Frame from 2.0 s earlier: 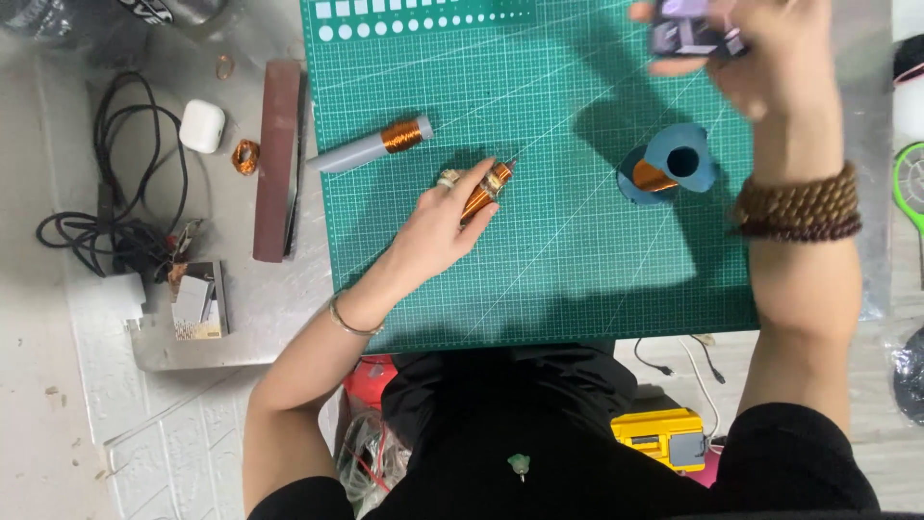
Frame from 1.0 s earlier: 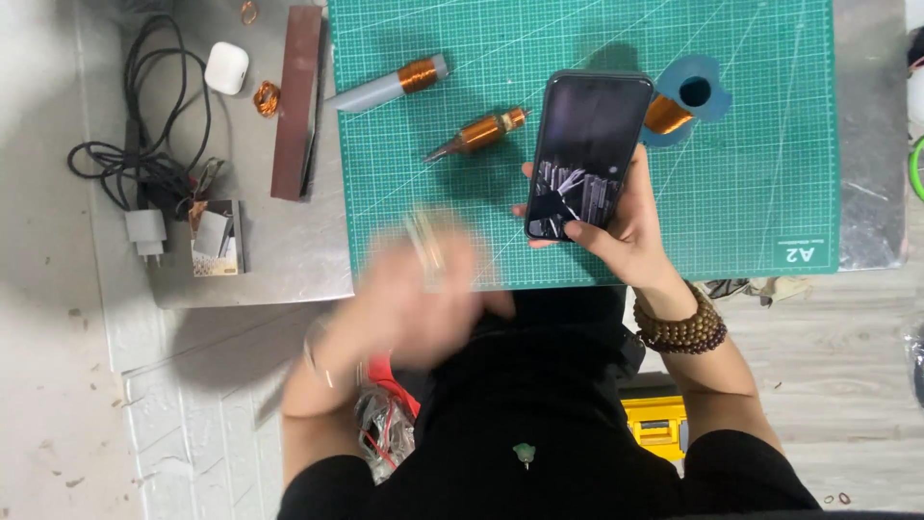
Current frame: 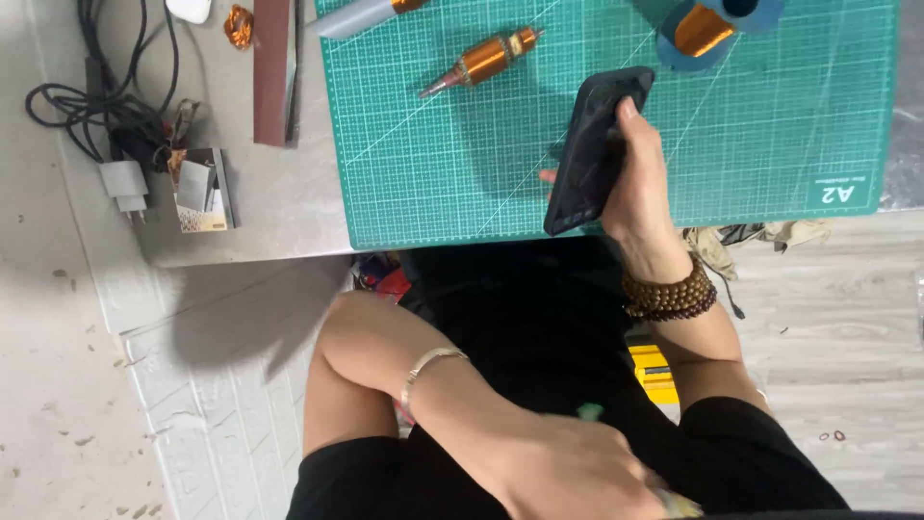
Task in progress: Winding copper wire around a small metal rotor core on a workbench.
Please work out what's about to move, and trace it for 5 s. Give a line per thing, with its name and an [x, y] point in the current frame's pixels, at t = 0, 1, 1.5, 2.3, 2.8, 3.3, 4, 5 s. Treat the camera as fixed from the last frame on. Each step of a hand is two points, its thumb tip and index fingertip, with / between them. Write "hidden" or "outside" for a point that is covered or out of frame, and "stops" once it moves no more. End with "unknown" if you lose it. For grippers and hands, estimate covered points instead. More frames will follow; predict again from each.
black smartphone: [598, 150] [575, 142] [573, 173] [556, 140] [560, 142] stops
left hand: [637, 451]/[653, 426] outside [477, 185]/[472, 193] [487, 184]/[488, 99] [502, 193]/[491, 99] [525, 212]/[491, 101] [537, 218]/[491, 105] [539, 209]/[490, 108]
right hand: [628, 101]/[578, 124] [573, 186]/[584, 123] [594, 150]/[565, 130] [541, 228]/[571, 121] [558, 222]/[610, 100] [562, 220]/[613, 103] [559, 205]/[610, 102] [565, 200]/[609, 102]

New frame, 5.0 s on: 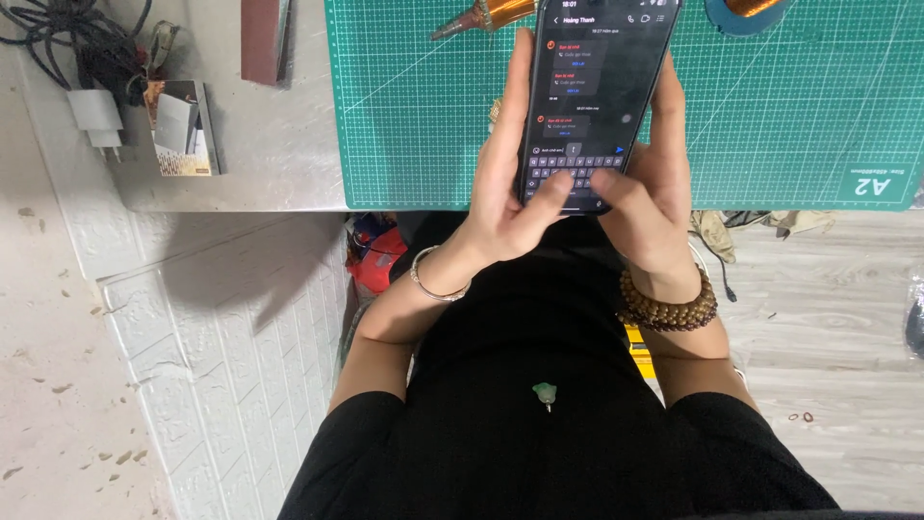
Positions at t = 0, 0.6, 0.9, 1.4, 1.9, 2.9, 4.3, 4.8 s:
left hand: [565, 172]/[518, 45] [551, 167]/[517, 43] [552, 171]/[516, 40] [551, 179]/[515, 44] [567, 189]/[514, 47] [543, 167]/[520, 41] [549, 190]/[515, 48] [568, 184]/[518, 45]
right hand: [591, 164]/[657, 50] [607, 168]/[652, 49] [586, 185]/[653, 53] [594, 183]/[654, 54] [604, 190]/[656, 59] [598, 168]/[655, 54] [600, 189]/[653, 64] [596, 178]/[655, 56]

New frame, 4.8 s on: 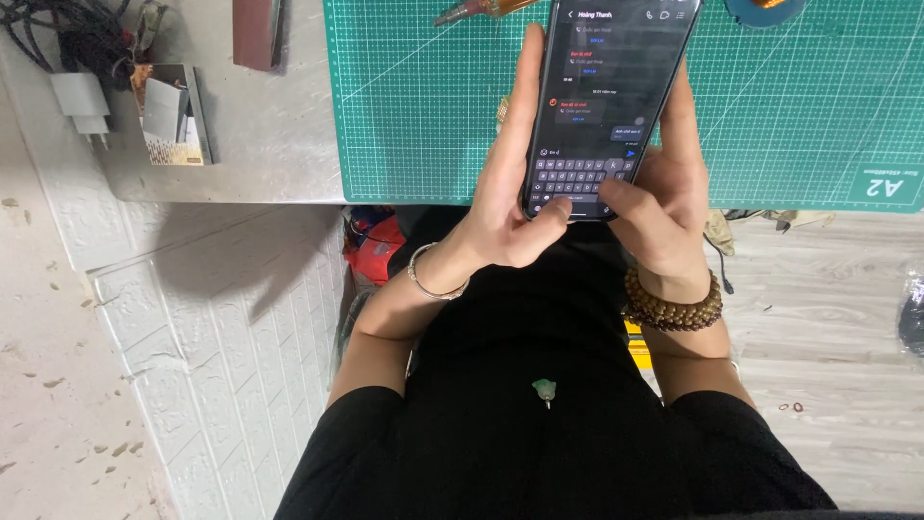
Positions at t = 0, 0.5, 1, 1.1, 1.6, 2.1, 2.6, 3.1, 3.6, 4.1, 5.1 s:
left hand: [576, 188]/[528, 39] [558, 194]/[529, 39] [577, 191]/[528, 46] [576, 195]/[529, 45] [564, 171]/[528, 38] [580, 175]/[524, 44] [544, 171]/[522, 41] [557, 177]/[519, 43] [547, 173]/[524, 46] [549, 183]/[527, 43] [548, 175]/[524, 42]
right hand: [605, 180]/[671, 53] [606, 170]/[673, 57] [597, 176]/[677, 57] [613, 167]/[674, 56] [627, 165]/[675, 55] [611, 195]/[674, 59] [594, 175]/[669, 54] [589, 194]/[668, 58] [586, 190]/[673, 64] [616, 180]/[668, 62] [590, 181]/[674, 58]

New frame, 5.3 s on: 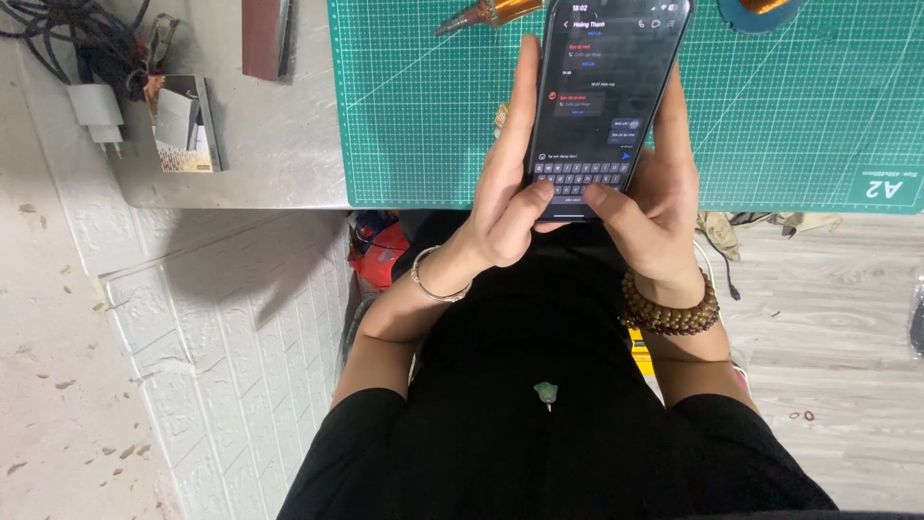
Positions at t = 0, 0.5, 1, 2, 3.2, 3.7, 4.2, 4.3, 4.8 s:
left hand: [554, 170]/[524, 50] [567, 191]/[522, 49] [551, 197]/[523, 50] [553, 193]/[523, 48] [543, 175]/[522, 47] [559, 184]/[518, 50] [554, 180]/[519, 47] [546, 173]/[525, 43] [573, 180]/[539, 36]
right hand: [590, 182]/[666, 61] [596, 174]/[663, 59] [577, 191]/[666, 58] [592, 178]/[664, 58] [595, 197]/[666, 61] [579, 193]/[668, 61] [574, 193]/[670, 59] [585, 193]/[671, 58] [641, 156]/[684, 51]

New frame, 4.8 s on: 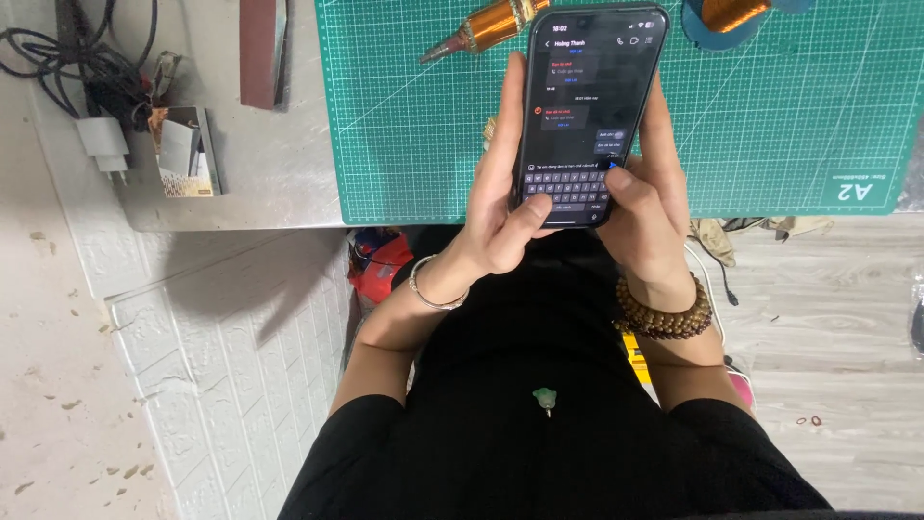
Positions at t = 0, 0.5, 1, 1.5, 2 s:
black smartphone: [591, 116] [562, 124] [601, 110] [662, 66] outside
left hand: [544, 192]/[510, 62] [504, 81]/[523, 7] [512, 59]/outside [493, 76]/[509, 14] [463, 104]/[462, 56]
right hand: [612, 167]/[646, 70] [583, 186]/[613, 70] [604, 184]/[615, 103] [703, 117]/[682, 43] outside

